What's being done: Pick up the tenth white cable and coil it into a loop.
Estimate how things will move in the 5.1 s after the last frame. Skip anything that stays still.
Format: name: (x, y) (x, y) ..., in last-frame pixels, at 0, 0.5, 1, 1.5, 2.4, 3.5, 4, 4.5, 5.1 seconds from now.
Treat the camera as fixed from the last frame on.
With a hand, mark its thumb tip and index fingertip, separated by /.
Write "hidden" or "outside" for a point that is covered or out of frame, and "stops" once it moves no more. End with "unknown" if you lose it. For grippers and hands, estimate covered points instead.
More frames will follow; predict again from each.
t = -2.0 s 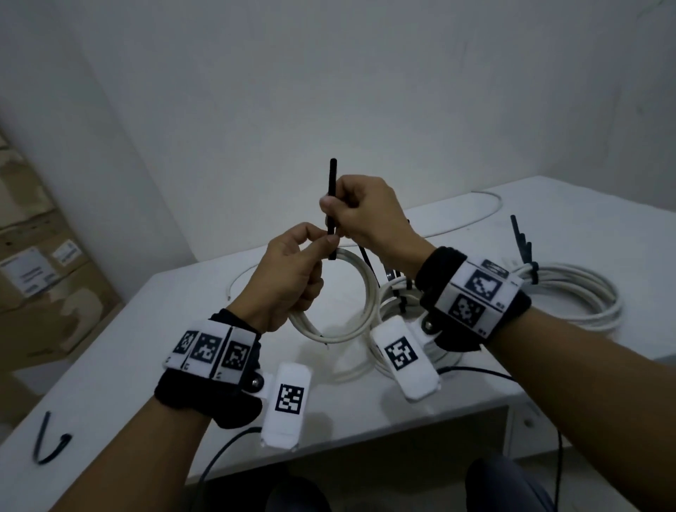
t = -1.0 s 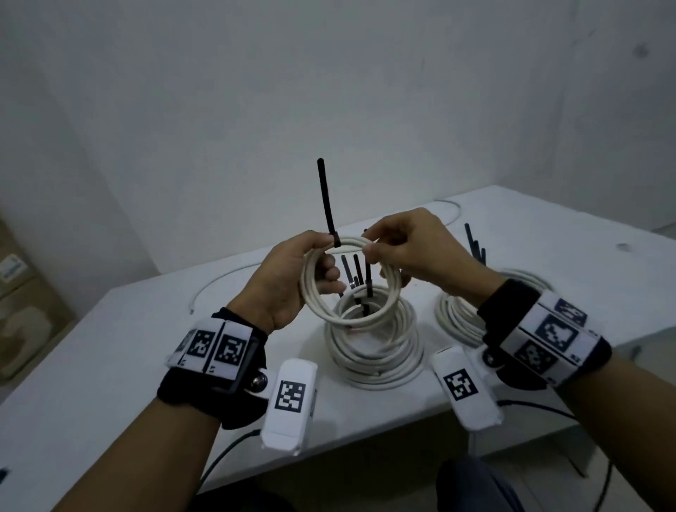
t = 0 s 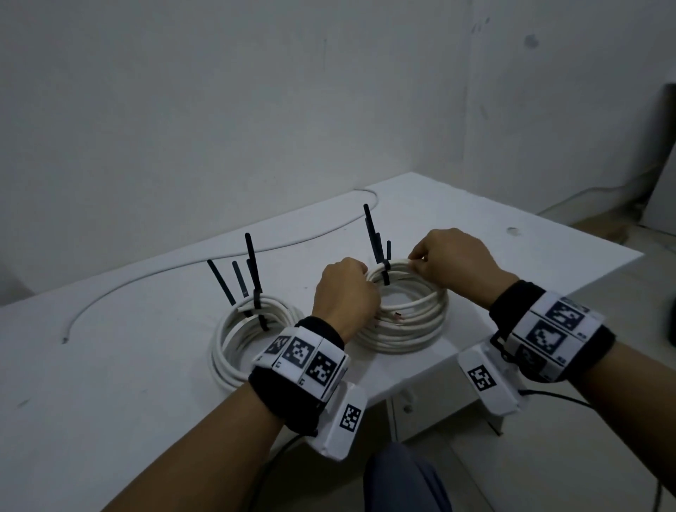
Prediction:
black zip tie: (372, 234) (371, 234) (356, 241) stops
white cable: (227, 255) (227, 255) (227, 255) (227, 255) (178, 117) (15, 302) (38, 284) (15, 312) (27, 310)
left hand: (365, 283)/(366, 291) (362, 264)/(356, 288) (256, 191)/(262, 198) (220, 236)/(220, 231) (131, 122)/(137, 134) outside outside outside/(21, 240) outside
right hand: (411, 257)/(412, 263) (405, 259)/(413, 259) (293, 213)/(297, 214) (262, 239)/(269, 236) (285, 172)/(295, 179) (99, 335)/(75, 337) (92, 333)/(89, 330) (18, 228)/(69, 245) (86, 226)/(83, 260)

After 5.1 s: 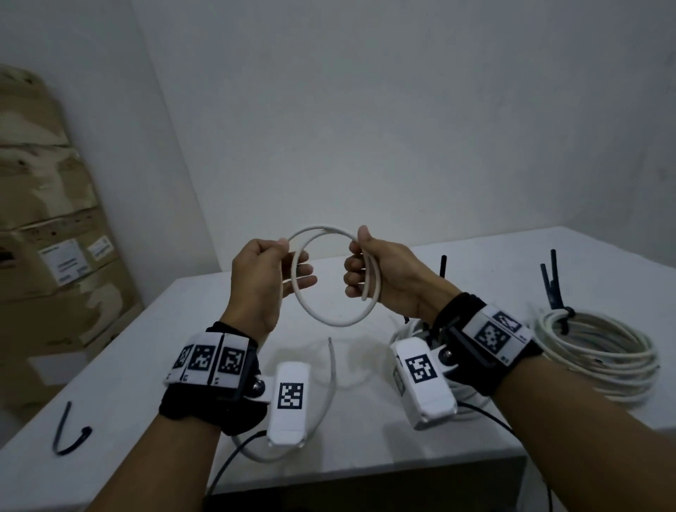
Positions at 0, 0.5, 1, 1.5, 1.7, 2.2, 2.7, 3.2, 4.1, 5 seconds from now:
white cable: (334, 278) (335, 281) (316, 287) (320, 277) (319, 270) (277, 260) (270, 280) (310, 326) (334, 351) (345, 336)
left hand: (284, 241)/(288, 246) (297, 238)/(303, 238) (283, 238)/(297, 234) (278, 238)/(283, 242) (276, 232)/(275, 240) (230, 232)/(225, 234) (224, 248)/(216, 254) (285, 270)/(272, 280) (312, 276)/(317, 288) (314, 284)/(309, 302)
right hand: (355, 227)/(349, 252) (352, 231)/(340, 254) (339, 253)/(338, 267) (340, 239)/(339, 249) (340, 232)/(340, 241) (321, 389)/(342, 401) (331, 346)/(334, 353) (314, 234)/(310, 249) (296, 262)/(319, 290) (332, 280)/(328, 287)

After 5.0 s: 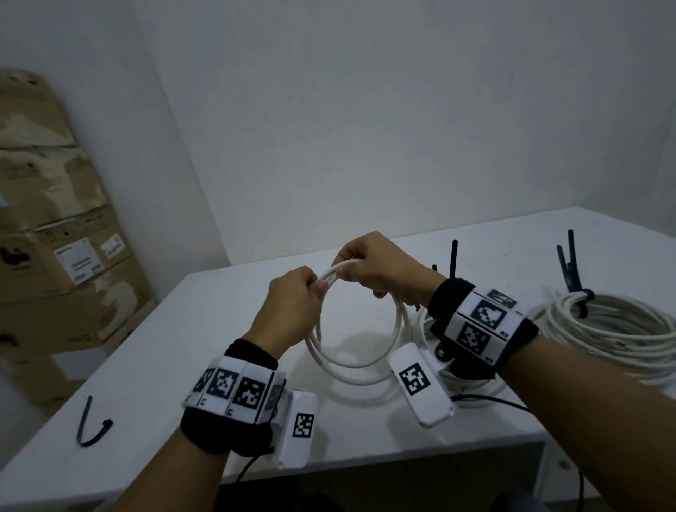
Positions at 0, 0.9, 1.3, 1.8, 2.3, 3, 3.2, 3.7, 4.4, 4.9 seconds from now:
white cable: (356, 325) (342, 323) (337, 305) (331, 312) (338, 323) (339, 306) (336, 301) (331, 300) (328, 295) (318, 299)
left hand: (322, 274)/(319, 292) (308, 265)/(319, 276) (289, 270)/(304, 271) (289, 276)/(303, 273) (302, 284)/(316, 283) (292, 275)/(309, 287) (293, 281)/(304, 293) (278, 289)/(283, 313) (315, 298)/(305, 314) (282, 285)/(284, 294)
right hand: (341, 269)/(337, 276) (331, 269)/(330, 269) (369, 244)/(353, 266) (382, 208)/(343, 277) (343, 268)/(345, 294) (358, 259)/(347, 274) (359, 254)/(346, 268) (352, 251)/(341, 268) (355, 247)/(339, 262) (343, 252)/(330, 267)

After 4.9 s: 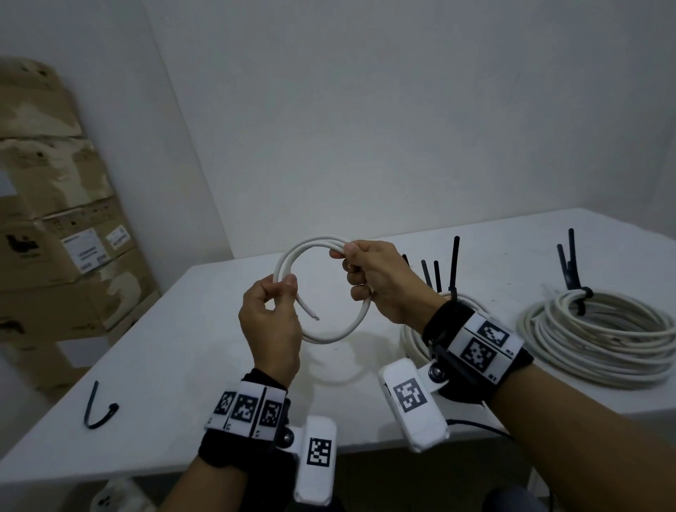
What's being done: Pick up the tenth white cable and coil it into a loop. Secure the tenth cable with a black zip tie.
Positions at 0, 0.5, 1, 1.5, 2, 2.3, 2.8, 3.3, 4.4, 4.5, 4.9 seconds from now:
white cable: (322, 290) (323, 302) (291, 301) (283, 305) (293, 307) (303, 315) (223, 357) (87, 422) (232, 334) (262, 325) (312, 326)
black zip tie: (95, 414) (95, 414) (95, 414) (95, 414) (95, 414) (95, 414) (95, 414) (95, 414) (226, 338) (263, 338) (294, 263)
left hand: (287, 276)/(289, 285) (303, 256)/(296, 253) (265, 256)/(256, 266) (251, 258)/(236, 274) (257, 263)/(249, 274) (269, 266)/(260, 280) (194, 299)/(209, 315) (59, 362)/(45, 378) (216, 279)/(192, 295) (247, 270)/(225, 284) (297, 268)/(308, 262)
right hand: (347, 246)/(335, 259) (344, 255)/(329, 267) (331, 268)/(317, 260) (329, 277)/(331, 286) (324, 283)/(334, 271) (302, 271)/(309, 267) (253, 283)/(249, 306) (149, 366)/(140, 370) (272, 342)/(260, 356) (300, 338)/(291, 352) (320, 281)/(317, 286)

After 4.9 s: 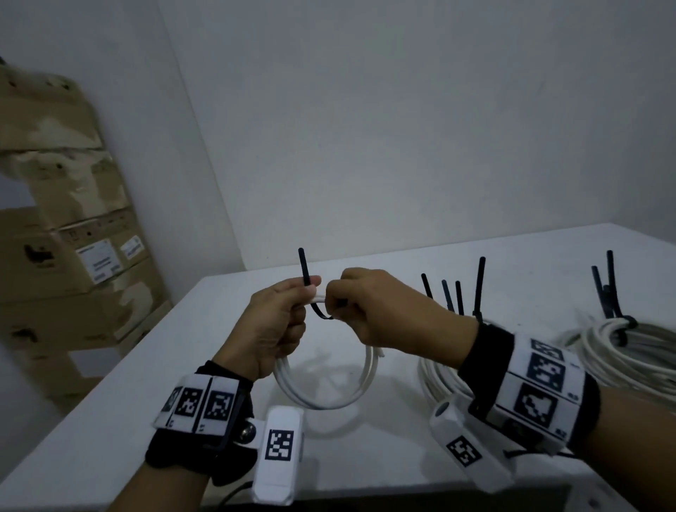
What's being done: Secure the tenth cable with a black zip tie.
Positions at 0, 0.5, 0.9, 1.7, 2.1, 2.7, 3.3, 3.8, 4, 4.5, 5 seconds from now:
white cable: (325, 353) (321, 360) (303, 355) (311, 371) (323, 376) (339, 388) (350, 386) (360, 374) (367, 357) (431, 347) (644, 339)
black zip tie: (308, 286) (327, 294) (322, 294) (342, 322) (351, 333) (346, 323) (342, 289) (349, 272) (328, 258) (388, 251) (586, 249)
left hand: (311, 289)/(322, 283) (315, 297)/(329, 292) (306, 294)/(319, 287) (322, 312)/(337, 308) (336, 319)/(360, 318) (340, 310)/(355, 292) (335, 308)/(346, 324) (347, 299)/(356, 315) (334, 286)/(345, 296) (393, 275)/(402, 291) (581, 314)/(560, 294)
right hand: (335, 306)/(332, 311) (333, 281)/(322, 265) (331, 283)/(316, 274) (353, 319)/(338, 309) (358, 330)/(342, 319) (347, 297)/(352, 302) (330, 285)/(332, 282) (333, 267)/(339, 276) (354, 265)/(360, 267) (460, 308)/(462, 306) outside

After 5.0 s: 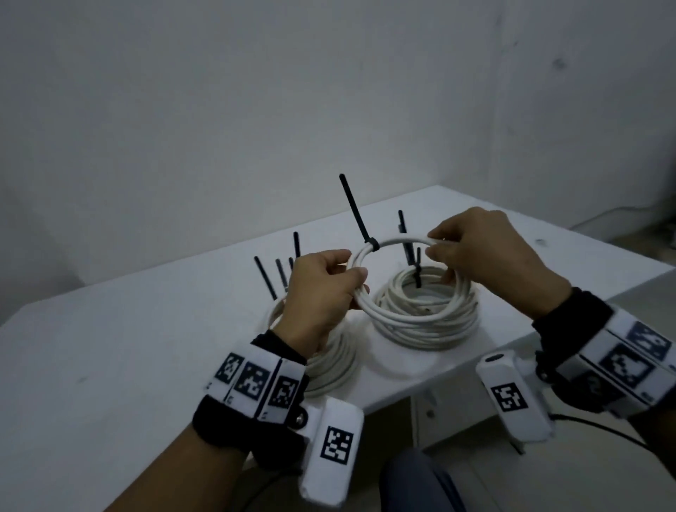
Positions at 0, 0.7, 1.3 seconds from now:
white cable: (409, 281) (429, 279) (430, 280)
black zip tie: (357, 213) (397, 234) (399, 233)
left hand: (361, 270)/(351, 255) (391, 271)/(395, 268) (388, 256)/(372, 249)
right hand: (432, 248)/(427, 249) (450, 267)/(454, 270) (439, 253)/(457, 247)

